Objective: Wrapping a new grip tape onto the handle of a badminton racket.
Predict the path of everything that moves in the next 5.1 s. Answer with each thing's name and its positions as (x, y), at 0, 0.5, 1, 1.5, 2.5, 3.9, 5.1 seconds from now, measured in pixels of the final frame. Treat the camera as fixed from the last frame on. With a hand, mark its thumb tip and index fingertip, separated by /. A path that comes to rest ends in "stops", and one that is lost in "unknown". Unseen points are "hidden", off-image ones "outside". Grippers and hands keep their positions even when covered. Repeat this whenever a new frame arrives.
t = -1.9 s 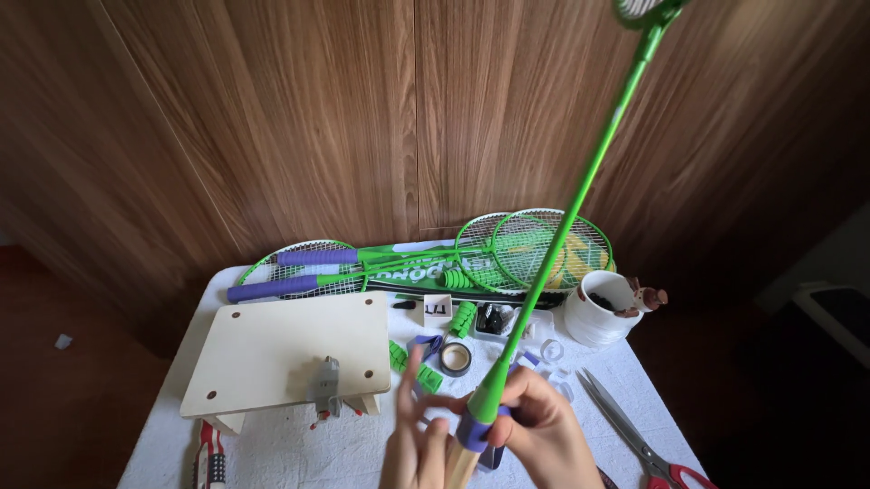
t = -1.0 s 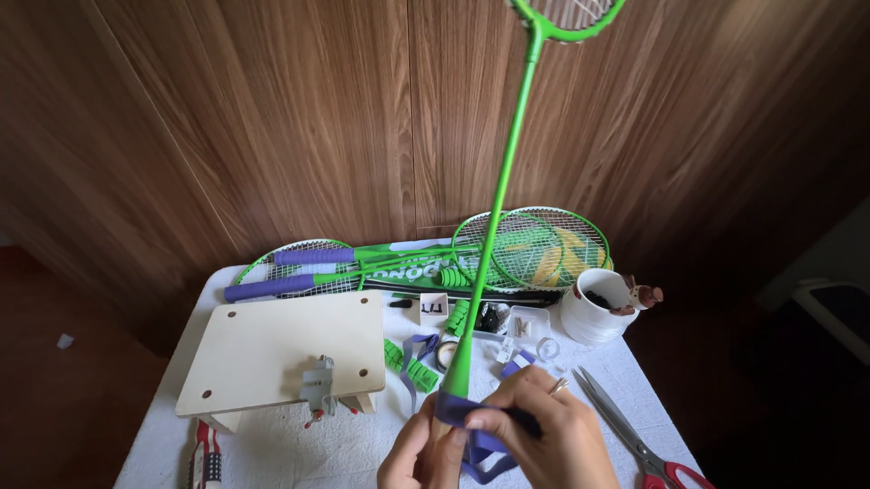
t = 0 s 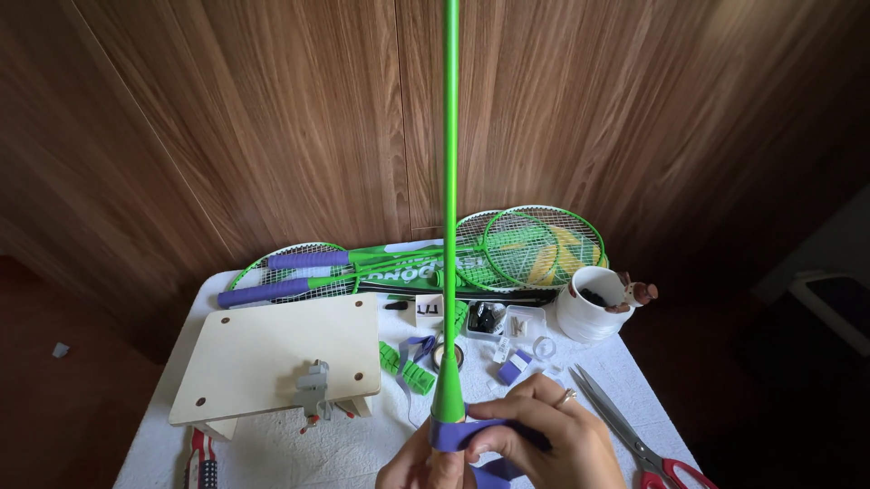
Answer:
green badminton racket: (450, 183) (480, 191) (453, 197) (446, 196) hidden (512, 198) (551, 200)
purple grip tape: (466, 433) (469, 434) (472, 438) (469, 447) (474, 458) (482, 461) (484, 450)
left hand: (455, 448)/(454, 407) (439, 452)/(460, 408) (435, 445)/(482, 434) (431, 455)/(463, 403) unknown
right hand: (474, 443)/(481, 408) (482, 433)/(486, 420) (478, 451)/(491, 437) (477, 458)/(481, 438) (484, 475)/(491, 445) (505, 463)/(508, 440) (495, 456)/(499, 404)

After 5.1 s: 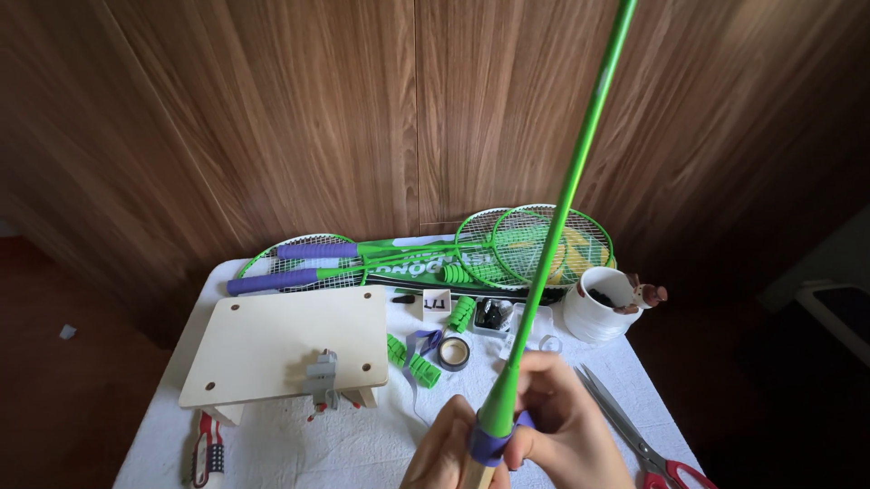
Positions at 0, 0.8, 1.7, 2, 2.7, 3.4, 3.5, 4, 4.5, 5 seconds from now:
green badminton racket: (565, 197) (487, 182) (500, 183) (487, 180) (470, 191) (473, 192) (464, 193) (486, 191) (492, 195) (540, 194)
purple grip tape: (492, 441) (479, 417) (484, 401) (476, 391) (473, 397) (468, 429) (470, 416) (469, 418) (467, 427) (479, 413)
left hand: (448, 415)/(483, 431) (451, 418)/(489, 416) (441, 398)/(484, 406) (454, 413)/(463, 396) (436, 398)/(473, 426) (434, 416)/(477, 441) (441, 424)/(470, 434) (448, 425)/(480, 416) (436, 424)/(478, 454) (444, 427)/(464, 421)
right hand: (504, 447)/(508, 397) (473, 432)/(480, 389) (474, 423)/(481, 402) (457, 408)/(477, 389) (472, 416)/(478, 398) (470, 443)/(467, 417) (460, 439)/(473, 412) (460, 439)/(473, 408) (469, 447)/(464, 423) (475, 434)/(488, 413)

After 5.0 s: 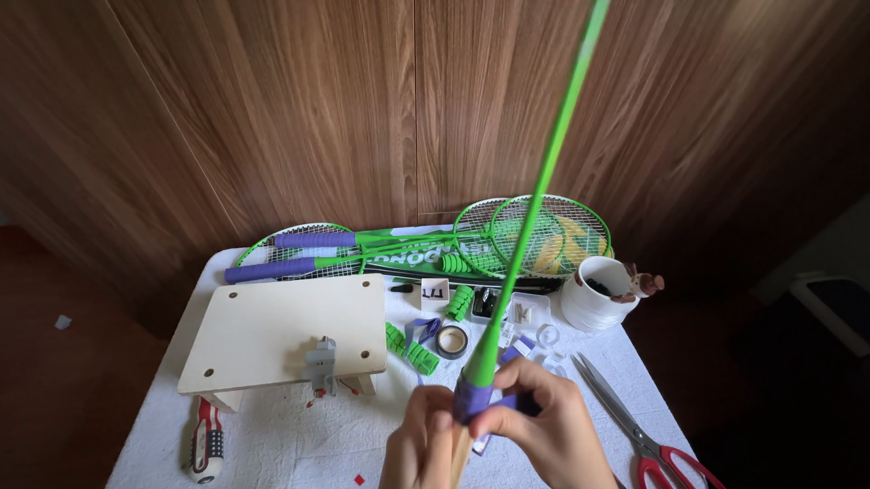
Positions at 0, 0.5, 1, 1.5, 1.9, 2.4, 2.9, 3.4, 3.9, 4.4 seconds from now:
green badminton racket: (541, 183) (509, 176) (498, 181) (513, 180) (570, 186) (476, 176) (460, 180) (503, 181) (488, 188) (511, 183)
left hand: (444, 414)/(464, 409) (460, 405)/(486, 413) (460, 428)/(490, 441) (439, 421)/(473, 412) (441, 415)/(473, 409) (446, 412)/(483, 431) (429, 393)/(460, 438) (433, 415)/(484, 428) (447, 428)/(481, 412) (456, 427)/(486, 444)
right hand: (475, 421)/(488, 401) (470, 416)/(491, 387) (484, 438)/(479, 390) (480, 442)/(491, 419) (460, 427)/(491, 402) (467, 435)/(484, 405) (484, 420)/(508, 406) (487, 417)/(481, 386) (470, 429)/(461, 416) (482, 431)/(490, 389)

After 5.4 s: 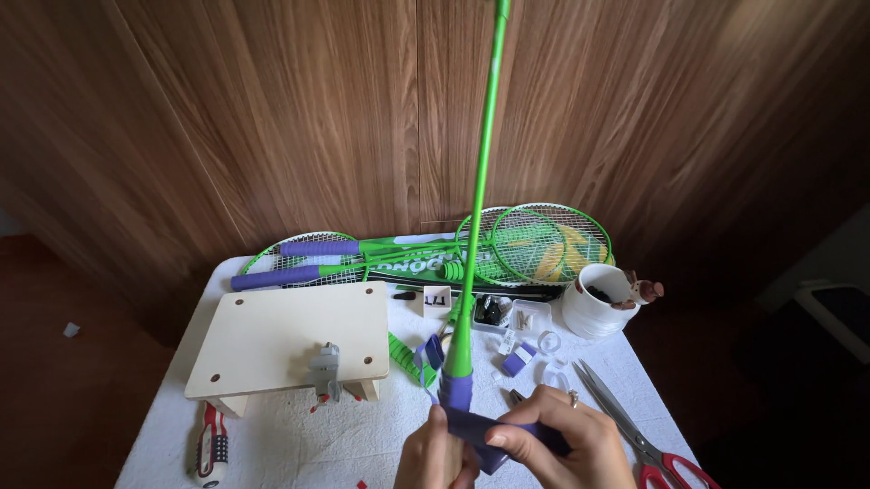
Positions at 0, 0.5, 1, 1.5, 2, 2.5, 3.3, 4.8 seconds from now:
green badminton racket: (481, 183) (463, 191) (467, 189) (471, 187) (475, 185) (488, 183) (511, 199) (477, 188)
purple grip tape: (469, 418) (470, 424) (468, 434) (477, 394) (461, 404) (461, 409) (471, 437) (458, 420)
left hand: (427, 410)/(474, 434) (421, 429)/(460, 438) unknown
right hand: (496, 438)/(507, 431) (500, 430)/(503, 430) (477, 447)/(464, 409) (465, 430)/(474, 406) (441, 431)/(463, 400) (463, 436)/(477, 422) (464, 457)/(457, 433) (453, 450)/(434, 416)

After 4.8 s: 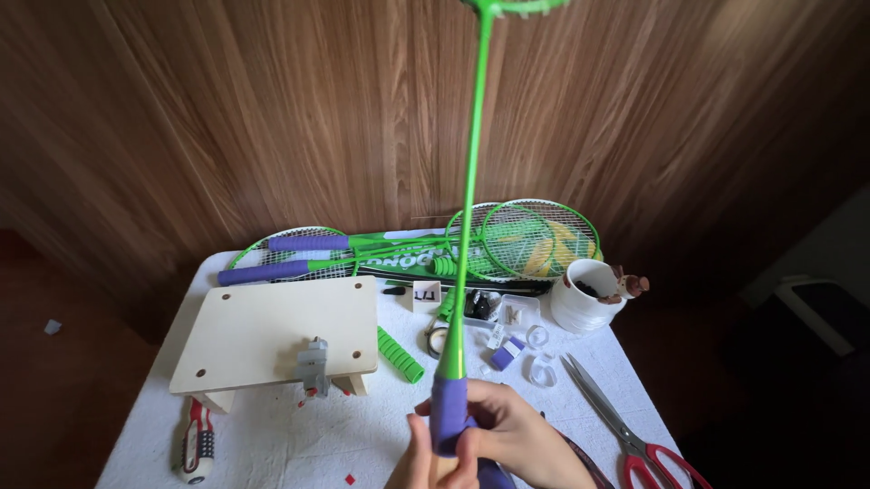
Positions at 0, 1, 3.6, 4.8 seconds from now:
green badminton racket: (470, 183) (449, 187) (557, 190) (495, 182)
purple grip tape: (451, 414) (443, 413) (478, 425) (464, 398)
left hand: (407, 425)/(464, 432) (432, 431)/(451, 454) (494, 451)/(469, 428) (431, 412)/(465, 403)
right hand: (446, 444)/(427, 410) (449, 452)/(453, 403) (481, 453)/(473, 427) (460, 435)/(480, 410)

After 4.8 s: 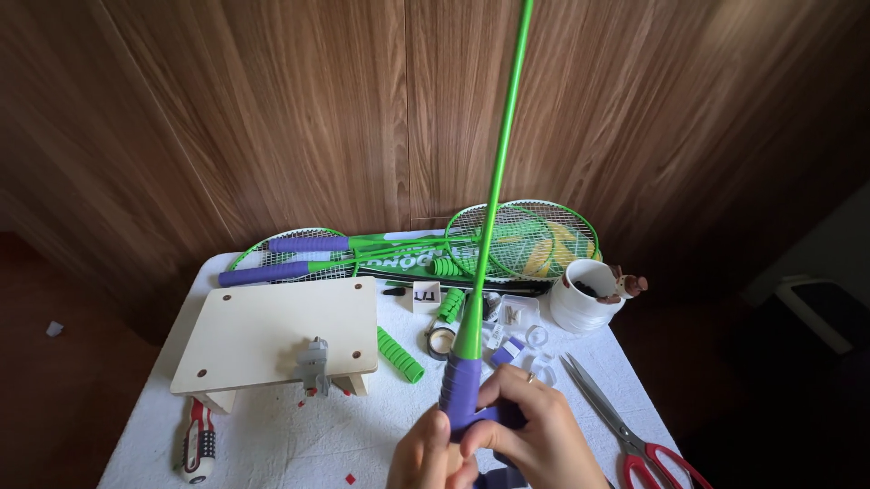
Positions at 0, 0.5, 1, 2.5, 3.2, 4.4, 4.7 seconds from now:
green badminton racket: (496, 183) hidden hidden (461, 175) (355, 154) (355, 140) (354, 147)
purple grip tape: (465, 401) (456, 406) (471, 426) (462, 425) (497, 376) (425, 381) (462, 377)
right hand: (461, 439)/(481, 413) (464, 435)/(478, 418) (462, 454)/(453, 423) (494, 465)/(491, 420) (685, 389)/(721, 394) (491, 418)/(483, 376) (576, 441)/(579, 391)

